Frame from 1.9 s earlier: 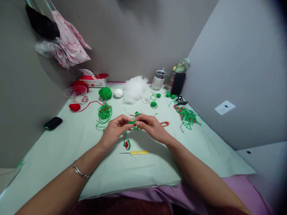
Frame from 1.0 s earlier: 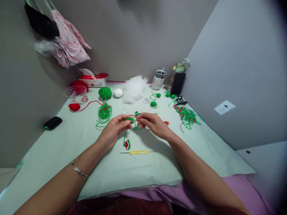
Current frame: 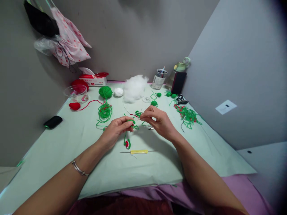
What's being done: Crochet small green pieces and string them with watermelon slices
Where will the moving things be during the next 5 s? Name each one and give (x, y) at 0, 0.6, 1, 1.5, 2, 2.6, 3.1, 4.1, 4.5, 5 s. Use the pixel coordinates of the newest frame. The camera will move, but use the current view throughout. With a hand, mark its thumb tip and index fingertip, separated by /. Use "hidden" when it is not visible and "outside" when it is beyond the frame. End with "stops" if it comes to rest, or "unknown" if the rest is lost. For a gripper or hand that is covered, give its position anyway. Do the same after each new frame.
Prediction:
crocheted watermelon slice: (132, 122) (133, 123) (132, 125) (131, 125) (128, 120) (126, 118) (126, 118) (131, 122) stops
needle threaded with green yarn: (138, 119) (136, 120) (138, 119) (142, 116) (147, 112) (144, 111) (141, 111) hidden hidden hidden
left hand: (135, 122)/(135, 122) (136, 123)/(136, 124) (135, 122)/(136, 124) (136, 123)/(135, 124) (131, 118)/(128, 118) (128, 116)/(126, 116) (129, 116)/(128, 116) (134, 122)/(128, 120) (134, 122)/(128, 121) (135, 123)/(131, 122)
right hand: (142, 118)/(139, 120) (138, 121)/(135, 122) (135, 124)/(132, 125) (135, 127)/(130, 130) (148, 116)/(149, 120) (183, 130)/(182, 133) (145, 116)/(140, 115) (135, 122)/(134, 122) stops

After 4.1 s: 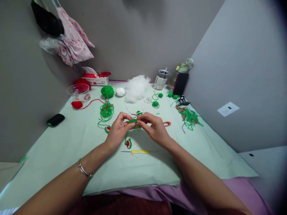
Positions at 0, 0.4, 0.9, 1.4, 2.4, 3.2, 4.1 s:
left hand: (137, 122)/(130, 120) (136, 122)/(130, 120) (137, 123)/(133, 122) (137, 123)/(133, 122) (137, 122)/(135, 122) (137, 122)/(138, 121) (137, 123)/(140, 123)
right hand: (137, 122)/(136, 122) (136, 121)/(139, 122) (136, 121)/(137, 121) (137, 123)/(133, 122) (140, 119)/(138, 116) (145, 116)/(142, 117) (146, 116)/(141, 118)

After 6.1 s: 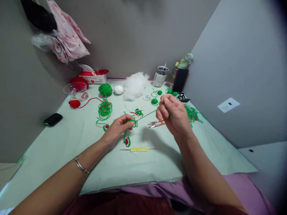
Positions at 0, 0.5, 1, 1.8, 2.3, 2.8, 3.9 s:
needle threaded with green yarn: (161, 97) (159, 98) (145, 105) (167, 99) (142, 119) (141, 121) (150, 111)
left hand: (136, 122)/(133, 122) (135, 119)/(130, 119) (135, 119)/(133, 119) (137, 124)/(137, 125) (137, 123)/(138, 124) (138, 124)/(139, 126) (136, 125)/(133, 126)
right hand: (163, 98)/(162, 103) (160, 99)/(160, 101) (146, 109)/(144, 104) (168, 97)/(167, 98) (143, 119)/(143, 121) (142, 121)/(142, 123) (150, 107)/(150, 111)

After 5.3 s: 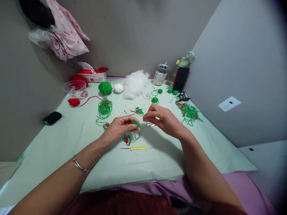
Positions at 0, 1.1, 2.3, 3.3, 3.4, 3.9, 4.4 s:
needle threaded with green yarn: (142, 122) (142, 119) (139, 120) (181, 86) (175, 89) (143, 120) (142, 123)
left hand: (138, 125)/(140, 123) (138, 123)/(138, 123) (138, 122)/(138, 123) (138, 128)/(134, 126) (138, 127)/(136, 125) (138, 124)/(138, 123) (138, 126)/(139, 125)
right hand: (146, 119)/(143, 122) (147, 116)/(144, 120) (142, 119)/(139, 120) (177, 91)/(176, 95) (175, 93)/(173, 95) (147, 118)/(144, 120) (144, 120)/(143, 123)

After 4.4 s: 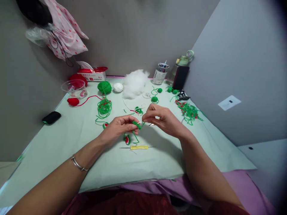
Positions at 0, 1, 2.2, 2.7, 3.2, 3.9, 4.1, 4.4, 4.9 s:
needle threaded with green yarn: (142, 122) hidden (149, 110) (142, 121) (139, 121) (146, 107) (184, 87) (147, 110) (141, 119)
right hand: (144, 119)/(142, 123) (136, 122)/(133, 124) (152, 108)/(151, 110) (145, 118)/(143, 121) (140, 120)/(137, 120) (149, 106)/(149, 110) (180, 88)/(178, 93) (151, 108)/(151, 111) (145, 117)/(143, 120)

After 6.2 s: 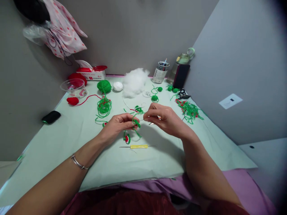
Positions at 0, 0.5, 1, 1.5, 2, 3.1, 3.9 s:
needle threaded with green yarn: (142, 120) (141, 121) (138, 120) (135, 119) (132, 119) (174, 87) (148, 106)
left hand: (137, 123)/(138, 122) (137, 123)/(138, 123) (137, 122)/(137, 122) (138, 124)/(134, 124) (136, 123)/(134, 122) (136, 120)/(135, 121) (134, 113)/(136, 119)
right hand: (145, 118)/(143, 121) (145, 119)/(143, 122) (140, 119)/(139, 119) (138, 121)/(134, 125) (141, 120)/(132, 122) (175, 88)/(175, 94) (148, 104)/(149, 106)

